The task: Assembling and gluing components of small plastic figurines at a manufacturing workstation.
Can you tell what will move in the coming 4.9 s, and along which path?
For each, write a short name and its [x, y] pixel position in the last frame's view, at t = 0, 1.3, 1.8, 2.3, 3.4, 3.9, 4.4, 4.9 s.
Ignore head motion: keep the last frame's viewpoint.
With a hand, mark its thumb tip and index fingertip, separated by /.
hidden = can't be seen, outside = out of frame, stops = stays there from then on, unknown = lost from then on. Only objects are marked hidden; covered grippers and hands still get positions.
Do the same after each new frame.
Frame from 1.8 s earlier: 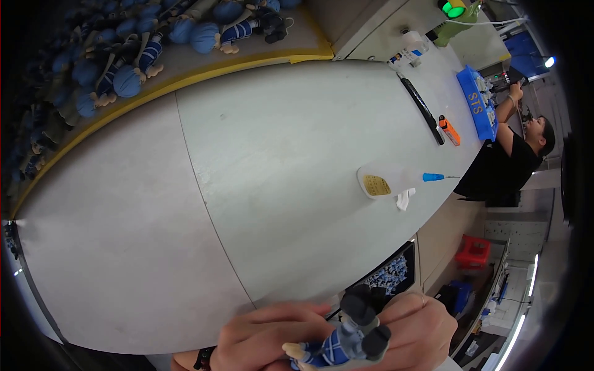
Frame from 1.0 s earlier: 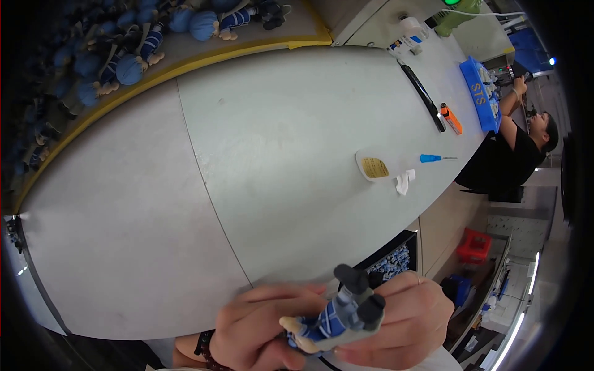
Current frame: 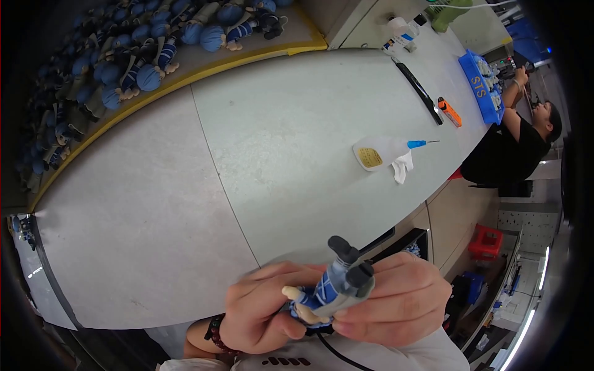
blue-haired plastic figurine: [329, 291] [291, 241] [290, 242] [295, 243] [283, 241] stops
left hand: [297, 308]/[317, 275] [286, 269]/[290, 257] [283, 268]/[287, 261] [285, 270]/[289, 263] [274, 269]/[275, 256] [272, 269]/[273, 258] [271, 269]/[274, 256] [274, 270]/[275, 251]
right hand: [343, 318]/[344, 324] [317, 261]/[327, 263] [318, 263]/[324, 267] [318, 265]/[324, 266] [315, 267]/[321, 272] stops

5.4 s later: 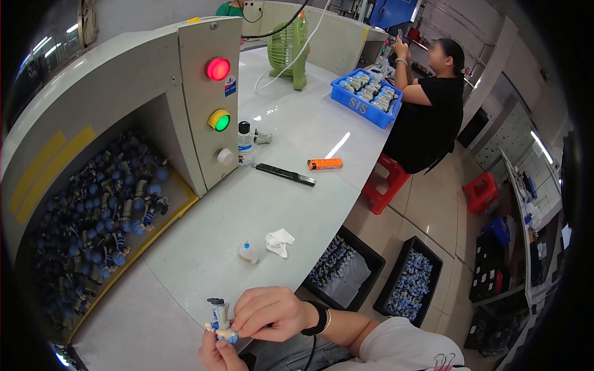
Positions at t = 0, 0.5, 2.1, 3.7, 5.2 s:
blue-haired plastic figurine: [221, 322] [221, 322] [220, 321] [236, 326] [241, 328]
left hand: [223, 339]/[229, 329] [223, 339]/[230, 333] [222, 338]/[227, 335] [233, 341]/[235, 326] [243, 345]/[231, 324]

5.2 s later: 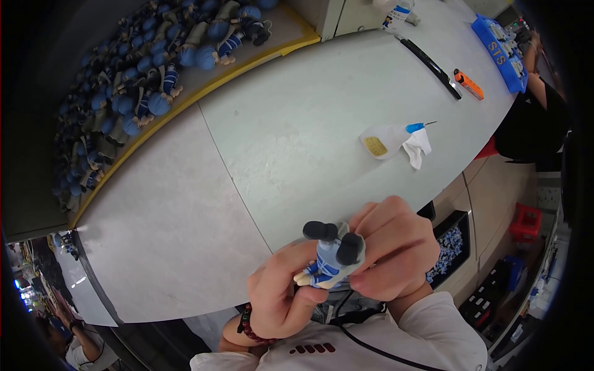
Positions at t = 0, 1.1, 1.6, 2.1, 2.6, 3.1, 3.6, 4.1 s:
blue-haired plastic figurine: [330, 260] [323, 261] [312, 260] [306, 259] [334, 262] [338, 280] [347, 273] [334, 275]
left hand: [323, 287]/[313, 246] [338, 297]/[308, 261] [332, 294]/[297, 264] [321, 291]/[291, 264] [327, 276]/[314, 244] [307, 295]/[323, 249] [319, 291]/[319, 246] [305, 295]/[295, 231]
right hand: [349, 277]/[360, 279] [347, 271]/[358, 270] [345, 271]/[354, 270] [342, 269]/[350, 269] [367, 260]/[383, 241] [358, 297]/[358, 260] [353, 309]/[366, 261] [357, 296]/[370, 265]

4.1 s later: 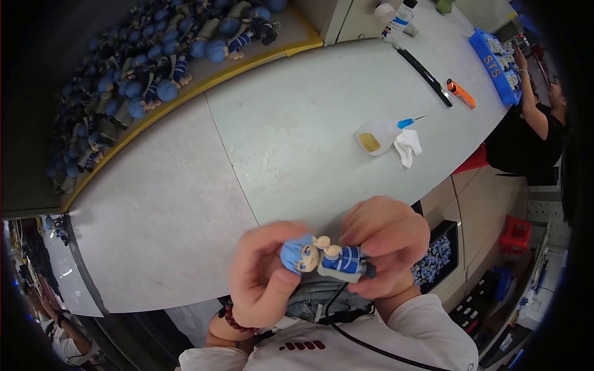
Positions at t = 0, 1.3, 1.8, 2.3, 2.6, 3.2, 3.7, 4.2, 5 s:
blue-haired plastic figurine: [327, 259] [284, 235] [272, 236] [266, 256] [248, 345] hidden hidden hidden hidden
left hand: [299, 277]/[289, 216] [280, 249]/[293, 222] [282, 253]/[283, 220] [286, 262]/[274, 219] [252, 344]/[258, 326] [179, 294]/[176, 295] [152, 280]/[146, 279] [126, 301]/[121, 300] [255, 54]/[272, 20]
right hand: [349, 282]/[361, 249] [312, 263]/[314, 267] [317, 256]/[319, 260] [321, 260]/[323, 264] [398, 202]/[420, 177] [379, 141]/[412, 104] [407, 149]/[427, 116] [418, 170]/[439, 122] [378, 189]/[420, 150]

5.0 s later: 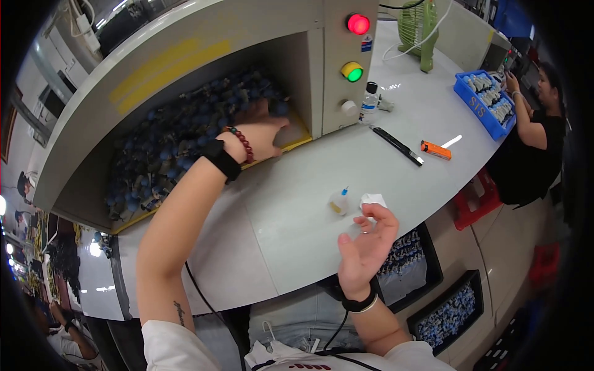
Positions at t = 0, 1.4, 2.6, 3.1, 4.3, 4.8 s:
blue-haired plastic figurine: hidden [286, 163] [257, 263] [242, 276] [247, 269] [263, 275]
glue bottle with blue needle tip: [340, 202] [343, 205] [381, 235] [326, 294] [365, 278] [368, 277]
left hand: [273, 147]/[283, 121] [280, 169]/[282, 161] [259, 282]/[280, 245] [257, 288]/[265, 274] [250, 292]/[277, 275] [277, 307]/[286, 280]
right hand: [343, 238]/[376, 209] [343, 215]/[348, 201] [389, 241]/[397, 203] [349, 324]/[337, 289] [405, 288]/[373, 270] [409, 282]/[371, 268]

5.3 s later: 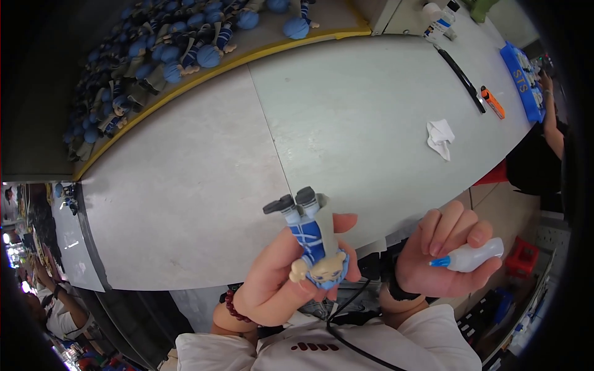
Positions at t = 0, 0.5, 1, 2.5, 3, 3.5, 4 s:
blue-haired plastic figurine: [312, 239] [305, 245] [298, 260] [322, 265] [310, 276] [323, 260] [333, 257]
glue bottle with blue needle tip: [471, 256] [464, 258] [436, 282] [474, 278] [472, 274] [471, 272] [465, 271]
left hand: [312, 294]/[339, 217] [315, 314]/[327, 234] [312, 291]/[313, 250] [347, 291]/[340, 252] [348, 301]/[343, 217] [336, 341]/[308, 254] [342, 333]/[325, 247]
right hand: [500, 264]/[473, 244] [496, 270]/[462, 247] [469, 310]/[429, 271] [497, 297]/[475, 272] [499, 290]/[471, 266] [497, 283]/[468, 263] [494, 292]/[460, 262]

